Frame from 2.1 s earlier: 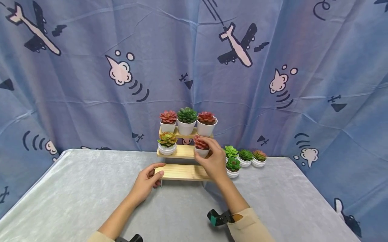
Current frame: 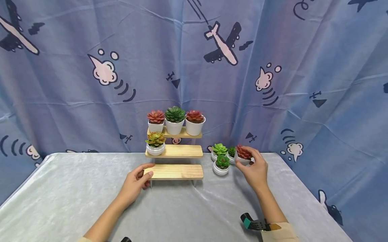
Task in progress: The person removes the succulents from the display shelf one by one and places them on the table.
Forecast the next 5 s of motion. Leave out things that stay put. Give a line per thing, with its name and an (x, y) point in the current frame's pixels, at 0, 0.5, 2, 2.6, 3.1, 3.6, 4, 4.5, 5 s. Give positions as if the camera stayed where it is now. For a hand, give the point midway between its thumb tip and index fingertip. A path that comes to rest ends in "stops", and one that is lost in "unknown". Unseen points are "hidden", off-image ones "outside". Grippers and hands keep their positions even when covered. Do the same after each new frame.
red succulent in small white pot: (244, 155) (242, 159) (238, 165) stops
right hand: (245, 154) (244, 157) (239, 164) (241, 165) (242, 161) (246, 149) (223, 144) (192, 139) (168, 138)

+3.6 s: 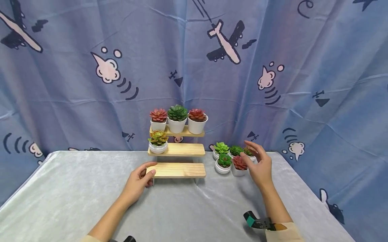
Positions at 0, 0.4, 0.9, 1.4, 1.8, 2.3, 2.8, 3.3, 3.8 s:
yellow-green succulent in ribbed white pot: (158, 141) (158, 141) (158, 141) (158, 141) (158, 141) (157, 144) (161, 144) (173, 144) (180, 145)
right hand: (249, 148) (225, 143) (195, 138) (171, 137) (160, 137) (157, 142) (163, 141) (173, 143) (179, 145)

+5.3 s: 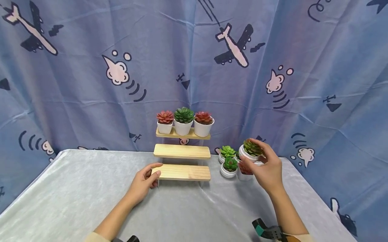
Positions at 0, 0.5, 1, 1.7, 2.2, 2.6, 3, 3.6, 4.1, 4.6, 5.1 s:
yellow-green succulent in ribbed white pot: (251, 151) (264, 153) (270, 157) (270, 166) (264, 171) (267, 169) (263, 170) stops
right hand: (252, 148) (265, 150) (270, 154) (270, 162) (265, 168) (267, 167) (264, 168) (254, 151) (229, 126) (211, 117) (203, 121)

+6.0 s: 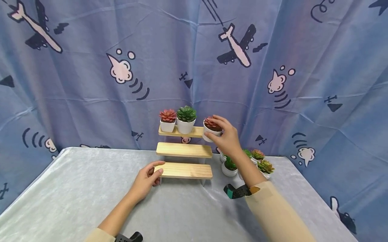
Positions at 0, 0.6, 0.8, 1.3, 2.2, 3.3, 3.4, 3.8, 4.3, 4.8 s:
dark red succulent in round white pot: (212, 128) (227, 149) (230, 156) (235, 166) (235, 173) (234, 178) (234, 178) (235, 178) (232, 181) (232, 181)
right hand: (213, 126) (226, 147) (230, 154) (236, 162) (236, 170) (234, 177) (234, 176) (234, 174) (235, 158) (218, 133)

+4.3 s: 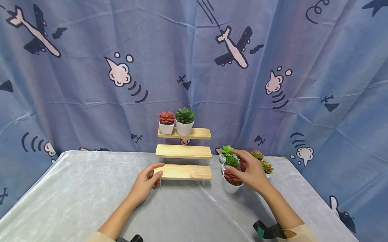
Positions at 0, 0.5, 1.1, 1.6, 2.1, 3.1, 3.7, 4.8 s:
dark green succulent in round white pot: (185, 122) (185, 122) (185, 122) (185, 121) (188, 123) (224, 128) (248, 141) (264, 173)
right hand: (233, 158) (217, 134) (198, 113) (187, 116) (189, 119) (226, 124) (250, 137) (265, 169)

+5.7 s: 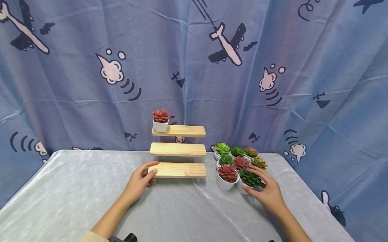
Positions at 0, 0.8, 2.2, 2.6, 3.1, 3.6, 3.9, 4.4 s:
pink-red succulent in square white pot: (161, 120) (161, 120) (161, 120) (161, 120) (161, 120) (160, 121) (161, 122) (174, 124)
right hand: (250, 177) (251, 173) (207, 132) (189, 123) (169, 120) (161, 118) (160, 120) (174, 122)

